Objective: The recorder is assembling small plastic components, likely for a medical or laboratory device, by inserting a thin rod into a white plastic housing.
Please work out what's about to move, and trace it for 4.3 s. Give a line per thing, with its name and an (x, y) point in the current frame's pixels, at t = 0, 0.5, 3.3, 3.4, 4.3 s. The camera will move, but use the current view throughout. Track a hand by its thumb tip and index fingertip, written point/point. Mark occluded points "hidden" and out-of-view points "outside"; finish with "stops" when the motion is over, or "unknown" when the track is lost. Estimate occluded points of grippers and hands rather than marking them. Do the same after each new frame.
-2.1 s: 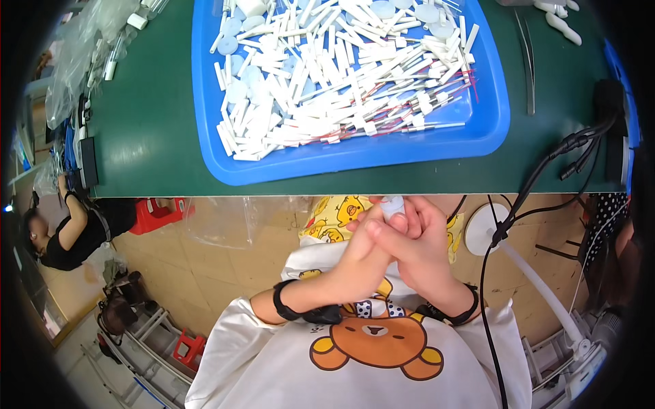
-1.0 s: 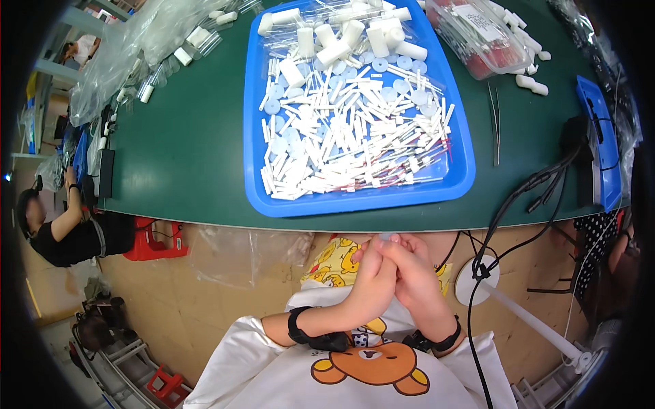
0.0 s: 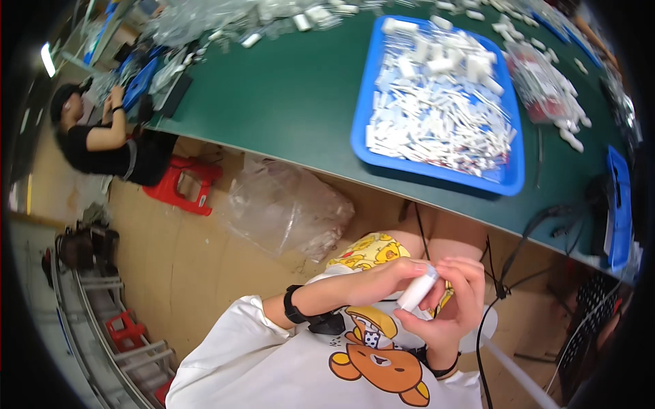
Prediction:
white cylinder assembly with pale blue cap: (418, 289) (278, 217) hidden hidden hidden
left hand: (428, 263)/(432, 300) (267, 212)/(287, 214) (356, 13)/(366, 25) (353, 13)/(363, 24) (350, 19)/(359, 27)
right hand: (395, 303)/(438, 267) (429, 269)/(435, 256) (444, 80)/(444, 68) (446, 66)/(449, 61) (400, 10)/(414, 9)

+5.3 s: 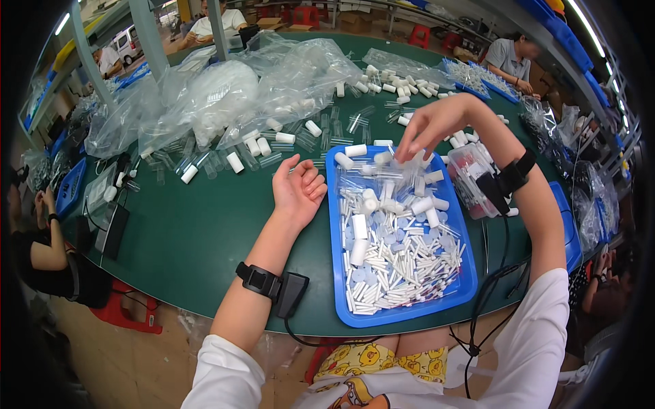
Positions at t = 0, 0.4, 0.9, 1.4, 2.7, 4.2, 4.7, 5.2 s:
handful of white cylinders: (457, 138) (444, 124) (418, 134) (407, 144) (429, 165) hidden hidden hidden
handful of white cylinders: hidden hidden hidden hidden (491, 159) (424, 163) (422, 169) (422, 169)
right hand: (411, 148)/(403, 158) (437, 114)/(451, 112) (412, 125)/(415, 126) (390, 140)/(388, 145) (484, 143)/(492, 161) (434, 165)/(425, 158) (450, 213)/(440, 205) (444, 215)/(434, 202)

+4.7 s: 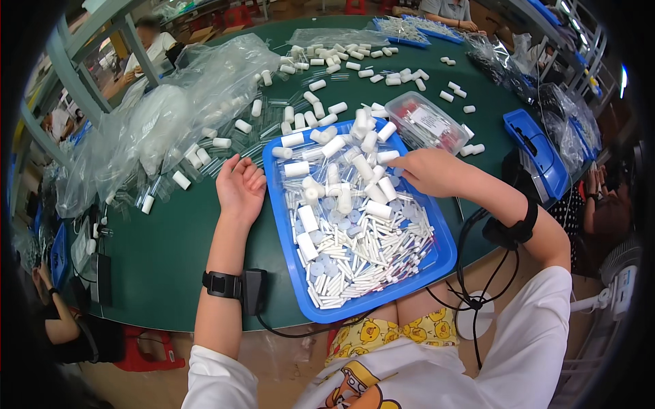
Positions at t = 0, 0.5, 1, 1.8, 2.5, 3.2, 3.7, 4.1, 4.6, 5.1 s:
handful of white cylinders: (365, 138) (365, 138) (365, 138) (365, 132) (363, 132) (324, 111) stops
right hand: (408, 175)/(396, 169) (403, 179)/(388, 168) (403, 177)/(392, 170) (380, 155)/(377, 139) (387, 157)/(376, 151) (363, 140)/(357, 132) (398, 189)/(397, 185) (407, 188)/(401, 178) (402, 203)/(397, 191) (393, 216)/(373, 204)

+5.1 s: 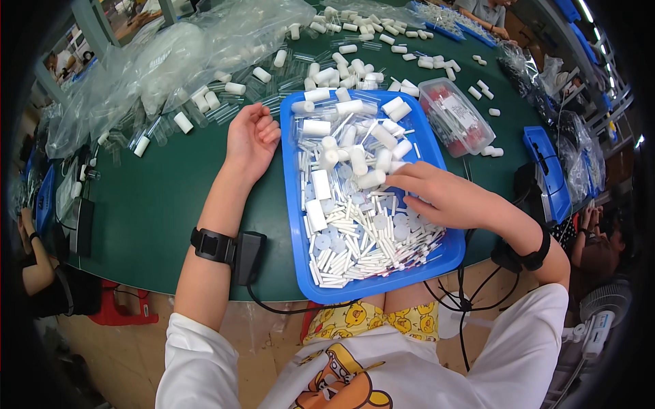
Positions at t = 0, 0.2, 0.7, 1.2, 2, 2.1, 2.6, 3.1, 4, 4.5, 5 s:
thin rod with pale blue cap and red wire: hidden hidden hidden hidden hidden hidden hidden hidden hidden (438, 127) (539, 259)
right hand: (411, 199)/(392, 182) (416, 171)/(401, 153) (401, 169)/(379, 129) (406, 200)/(375, 155) (384, 209)/(376, 195) (392, 184)/(392, 175) (354, 205)/(327, 192) (404, 154)/(389, 142) (387, 193)/(396, 179) (449, 145)/(430, 109) (563, 261)/(536, 195)

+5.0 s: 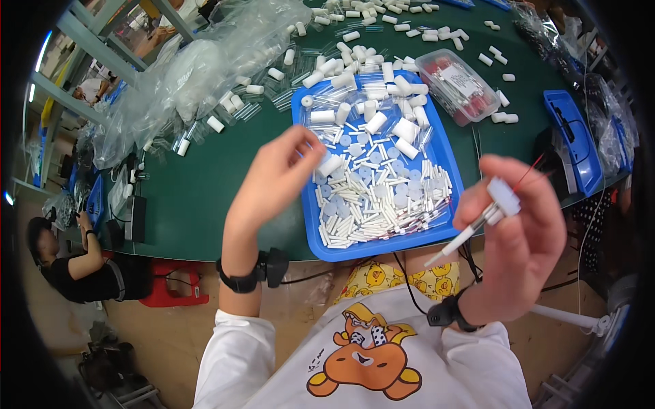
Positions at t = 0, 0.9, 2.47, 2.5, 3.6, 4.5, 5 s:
thin rod with pale blue cap and red wire: (481, 218) (442, 235) (431, 216) (432, 216) (495, 224) (481, 235) (471, 224)
white cylindrical sleeve: (330, 166) (347, 188) (425, 225) (427, 224) (485, 222) (472, 238) (462, 229)
clear tube housing: hidden hidden hidden hidden hidden (455, 247) (458, 231)
left hand: (319, 148)/(316, 152) (351, 205)/(348, 177) (431, 229)/(416, 216) (433, 230)/(418, 218) (435, 206)/(426, 194) (462, 260)/(449, 237) (448, 222)/(456, 232)
right hand: (506, 222)/(482, 151) (447, 232)/(441, 209) (434, 223)/(425, 202) (436, 223)/(427, 202) (482, 238)/(487, 219) (459, 253)/(460, 228) (474, 233)/(477, 203)

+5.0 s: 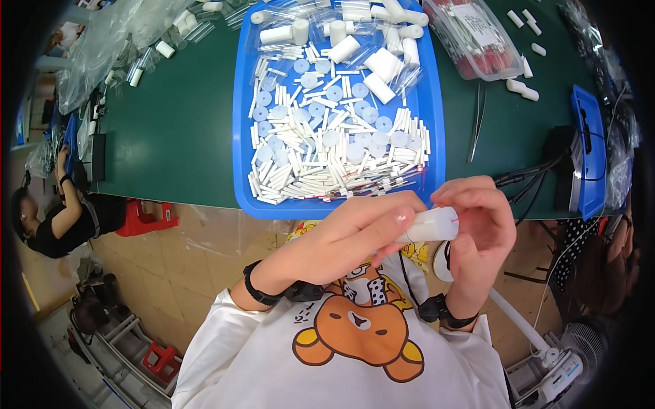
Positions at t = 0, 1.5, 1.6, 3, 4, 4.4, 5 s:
thin rod with pale blue cap and red wire: (439, 224) (335, 243) (339, 240) (352, 227) (342, 231) (348, 231) (339, 225)
white cylindrical sleeve: (425, 226) (333, 249) (336, 246) (351, 230) (341, 237) (350, 236) (339, 230)
clear tube housing: (420, 227) (332, 252) (335, 248) (351, 230) (341, 237) (349, 237) (339, 231)
left hand: (405, 215)/(419, 222) (335, 250)/(339, 263) (341, 245)/(347, 258) (359, 226)/(360, 244) (344, 236)/(351, 250) (360, 231)/(361, 245) (341, 230)/(358, 227)
right hand: (439, 238)/(457, 199) (386, 214)/(367, 198) (385, 213)/(366, 198) (331, 238)/(338, 225) (325, 262)/(336, 231) (333, 250)/(343, 228) (327, 252)/(339, 224)

